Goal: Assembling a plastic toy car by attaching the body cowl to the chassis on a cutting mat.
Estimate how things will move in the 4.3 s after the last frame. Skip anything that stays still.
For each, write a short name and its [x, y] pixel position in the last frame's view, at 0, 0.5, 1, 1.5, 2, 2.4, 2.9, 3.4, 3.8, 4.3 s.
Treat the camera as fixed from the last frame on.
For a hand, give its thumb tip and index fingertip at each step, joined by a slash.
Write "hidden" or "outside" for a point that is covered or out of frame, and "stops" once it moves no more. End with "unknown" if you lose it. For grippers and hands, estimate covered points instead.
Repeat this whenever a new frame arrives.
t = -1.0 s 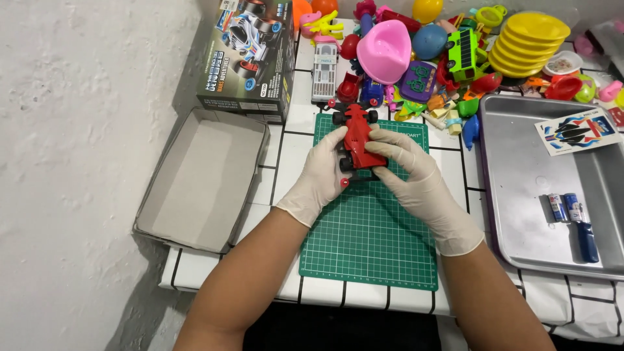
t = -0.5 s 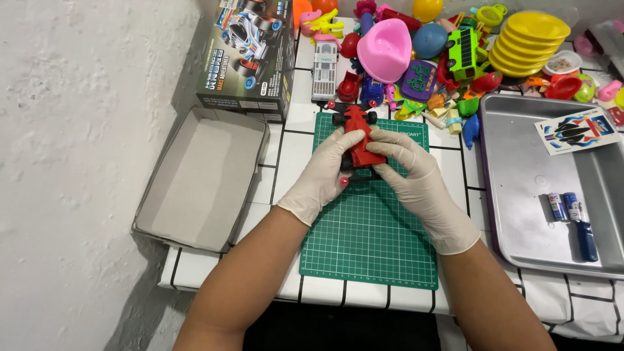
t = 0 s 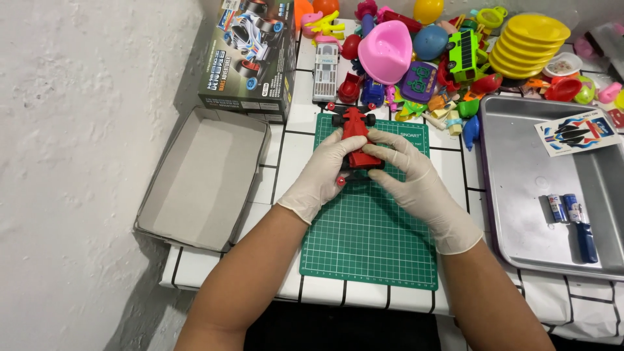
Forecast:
red toy car with black chassis: [357, 140] [357, 140] [321, 105] [332, 113] [328, 113] [335, 117] [330, 118] [330, 119] [336, 122] [340, 125]
left hand: [370, 136]/[355, 122] [376, 131]/[363, 124] [322, 102]/[319, 94] [334, 111]/[330, 101] [331, 109]/[327, 101] [338, 113]/[333, 103] [331, 112]/[326, 106] [335, 112]/[329, 106] [342, 115]/[335, 110] [346, 117]/[339, 113]
right hand: [365, 173]/[362, 146] [361, 171]/[361, 143] [365, 157]/[364, 133] [347, 154]/[353, 152] [349, 156]/[347, 149] [359, 162]/[353, 159] [359, 168]/[359, 159] [358, 162]/[358, 163] stops

